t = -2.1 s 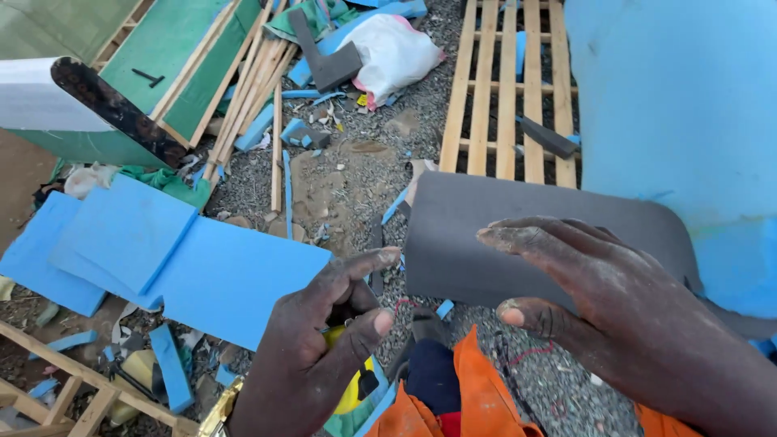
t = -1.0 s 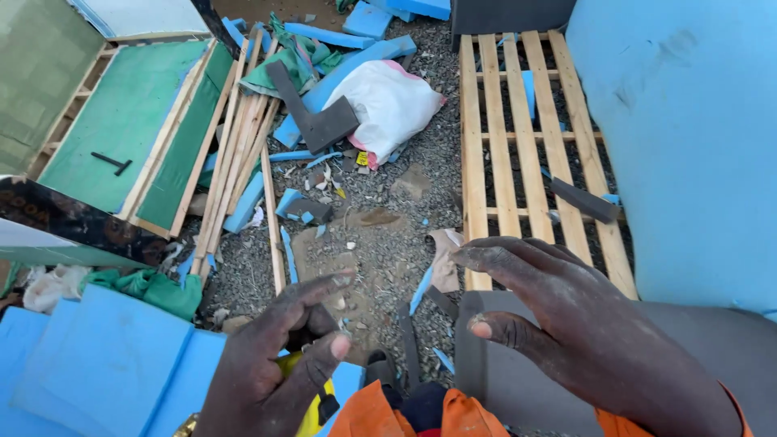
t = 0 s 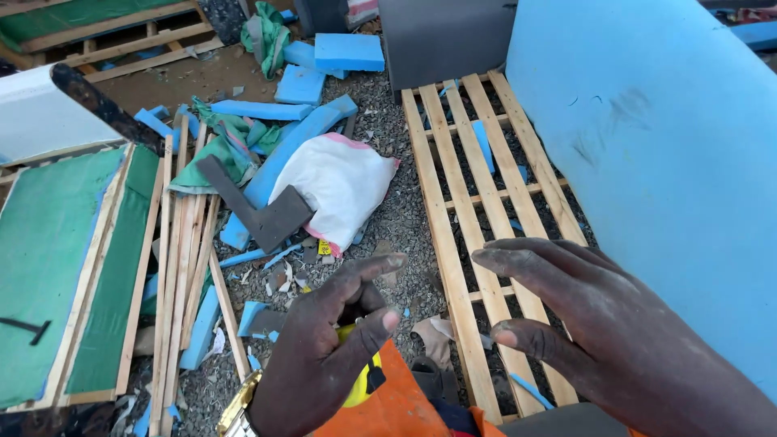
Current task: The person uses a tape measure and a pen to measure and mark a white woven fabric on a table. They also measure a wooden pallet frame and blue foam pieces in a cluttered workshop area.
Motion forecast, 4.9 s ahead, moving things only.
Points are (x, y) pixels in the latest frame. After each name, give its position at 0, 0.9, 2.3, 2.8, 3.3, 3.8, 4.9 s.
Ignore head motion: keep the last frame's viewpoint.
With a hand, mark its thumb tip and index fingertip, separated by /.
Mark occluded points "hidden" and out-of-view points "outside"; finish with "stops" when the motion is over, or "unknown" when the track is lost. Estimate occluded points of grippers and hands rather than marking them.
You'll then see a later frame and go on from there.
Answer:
yellow tape measure: (359, 371) (357, 48) outside outside outside outside outside
left hand: (390, 309)/(401, 256) outside outside outside outside outside outside
right hand: (488, 326)/(470, 250) (377, 43)/(377, 35) outside outside outside outside outside

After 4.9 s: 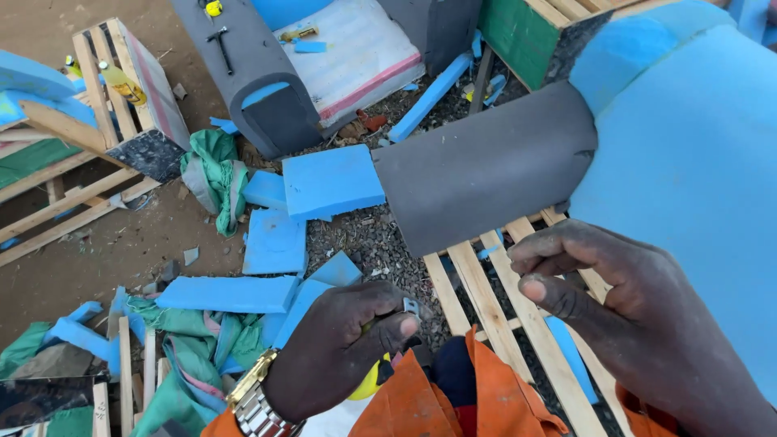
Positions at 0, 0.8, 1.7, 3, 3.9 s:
yellow tape measure: (368, 375) (268, 130) (262, 7) (299, 3) (270, 84)
left hand: (413, 307)/(383, 341) (283, 86)/(288, 79) outside outside (302, 69)/(299, 100)
right hand: (521, 284)/(505, 242) (331, 43)/(334, 44) (302, 48)/(311, 45) (380, 46)/(393, 50) (418, 63)/(415, 71)

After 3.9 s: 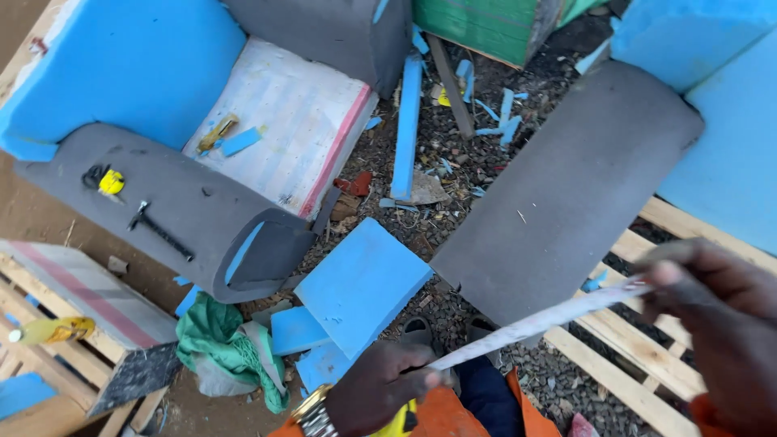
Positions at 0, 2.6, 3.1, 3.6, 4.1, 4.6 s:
yellow tape measure: (398, 419) hidden hidden hidden (310, 393) (279, 335)
black-handled scissors: (103, 183) hidden (90, 295) (302, 389) (382, 362) (372, 322)
right hand: (652, 268)/(637, 272) (187, 270)/(181, 235) (278, 319)/(275, 283) (415, 372)/(402, 333) (464, 361)/(459, 329) (462, 353)/(464, 322)

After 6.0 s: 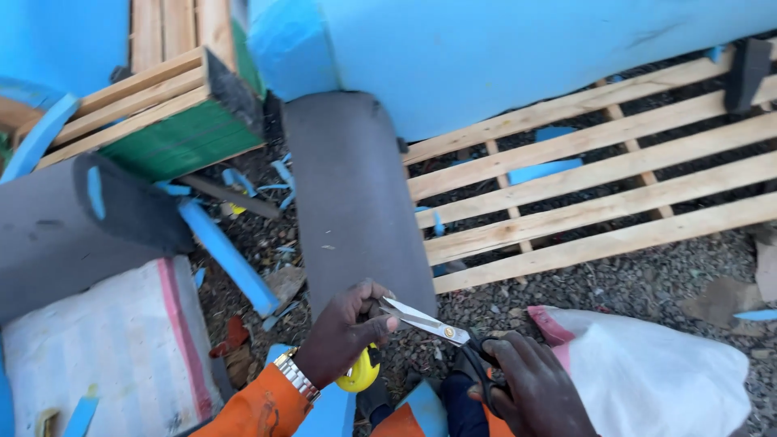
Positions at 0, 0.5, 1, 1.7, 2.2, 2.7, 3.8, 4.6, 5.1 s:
yellow tape measure: (358, 368) (464, 324) (369, 346) outside outside outside (732, 293) outside outside
black-handled scissors: (459, 336) (472, 259) (334, 295) outside outside outside hidden hidden hidden
left hand: (398, 314)/(394, 303) (478, 275)/(476, 282) (355, 294)/(363, 295) outside outside outside outside/(765, 200) outside outside
right hand: (488, 386)/(487, 349) (487, 314)/(486, 278) (383, 311)/(361, 297) (297, 399)/(293, 395) unknown

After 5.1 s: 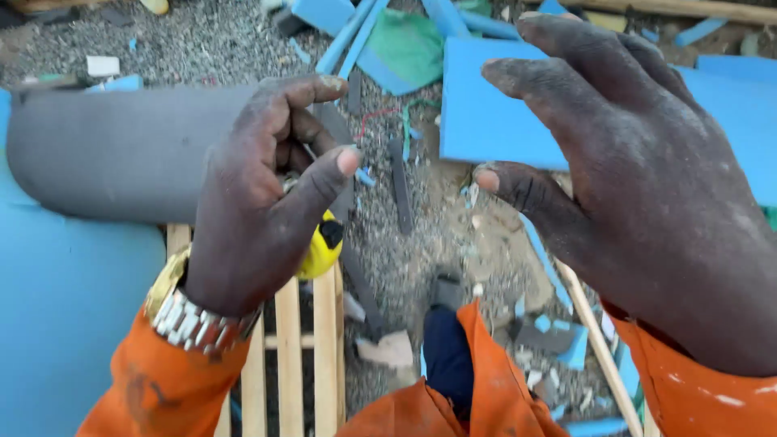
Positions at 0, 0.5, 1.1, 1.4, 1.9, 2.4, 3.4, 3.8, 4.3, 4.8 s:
yellow tape measure: (317, 245) outside outside outside outside outside outside outside outside outside
left hand: (351, 168)/(340, 110) outside outside outside outside outside outside outside outside outside
right hand: (476, 197)/(490, 82) outside outside outside outside outside outside outside outside outside

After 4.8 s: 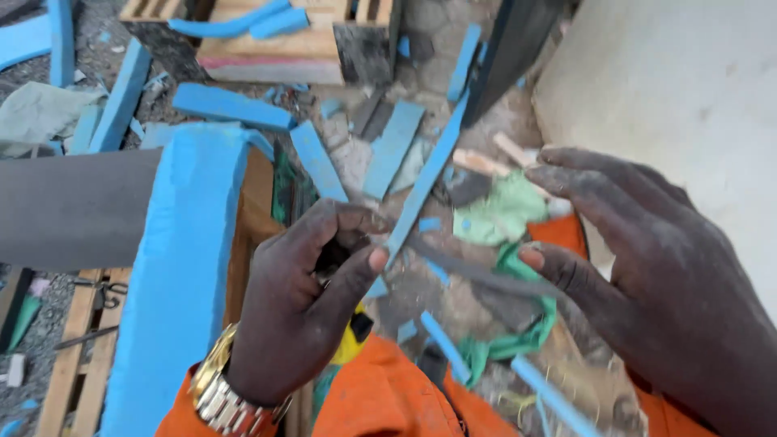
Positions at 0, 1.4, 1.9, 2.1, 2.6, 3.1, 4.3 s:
yellow tape measure: (350, 334) outside outside outside outside outside outside
left hand: (379, 245)/(383, 233) outside outside outside outside outside outside
right hand: (525, 249)/(532, 169) outside outside outside outside outside outside

